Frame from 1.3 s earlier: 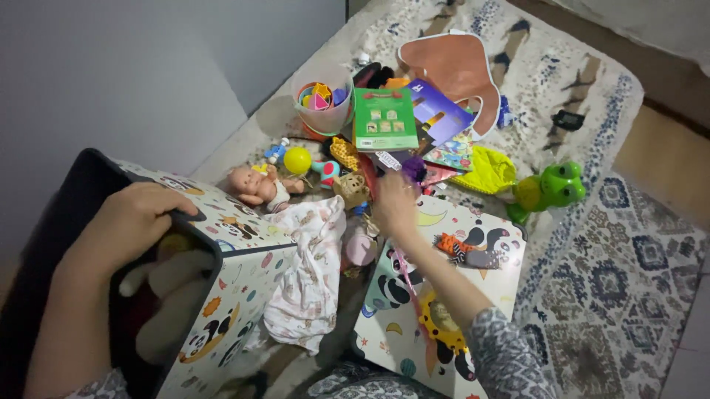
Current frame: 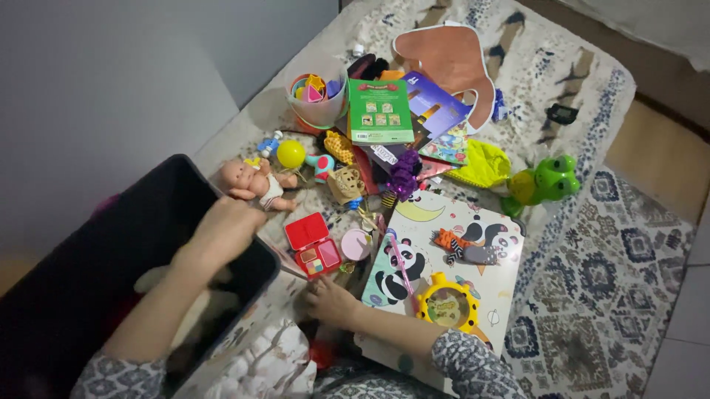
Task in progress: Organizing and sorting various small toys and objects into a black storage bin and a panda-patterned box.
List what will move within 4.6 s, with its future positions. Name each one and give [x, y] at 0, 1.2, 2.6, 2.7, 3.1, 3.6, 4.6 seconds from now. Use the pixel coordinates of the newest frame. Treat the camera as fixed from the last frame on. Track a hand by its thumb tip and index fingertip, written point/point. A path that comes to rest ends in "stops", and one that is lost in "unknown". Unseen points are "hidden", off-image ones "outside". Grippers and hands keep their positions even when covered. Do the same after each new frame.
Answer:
black storage bin with panda-patterned sides: [139, 288] [171, 292] [216, 274] stops
red toy makeup case: [313, 244] [313, 244] [429, 255] [400, 268] [382, 252] [404, 300] [416, 283]
left hand: [256, 229]/[254, 233] [298, 257]/[297, 257] [383, 236]/[389, 222] [376, 250]/[384, 238] [358, 238]/[366, 231] [390, 277]/[395, 269] [395, 276]/[402, 264]
right hand: [316, 316]/[308, 309] [347, 221]/[348, 208] [438, 271]/[438, 246] [418, 279]/[415, 259] [401, 263]/[397, 249] [423, 272]/[416, 265] [436, 257]/[435, 245]

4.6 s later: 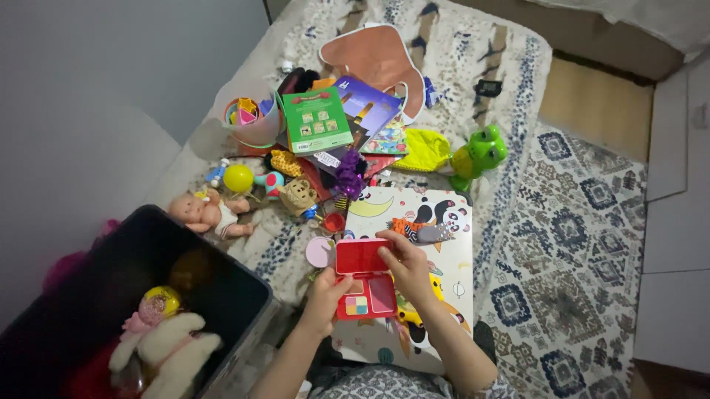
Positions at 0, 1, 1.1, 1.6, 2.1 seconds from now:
red toy makeup case: [365, 279] [368, 255] [365, 261] [374, 271] [368, 280]
left hand: [350, 277]/[356, 264] [337, 264]/[345, 243] [337, 262]/[351, 250] [362, 280]/[359, 262] [364, 280]/[362, 270]
right hand: [382, 250]/[380, 239] [392, 263]/[393, 243] [393, 266]/[392, 252] [401, 269]/[391, 259] [387, 281]/[384, 272]

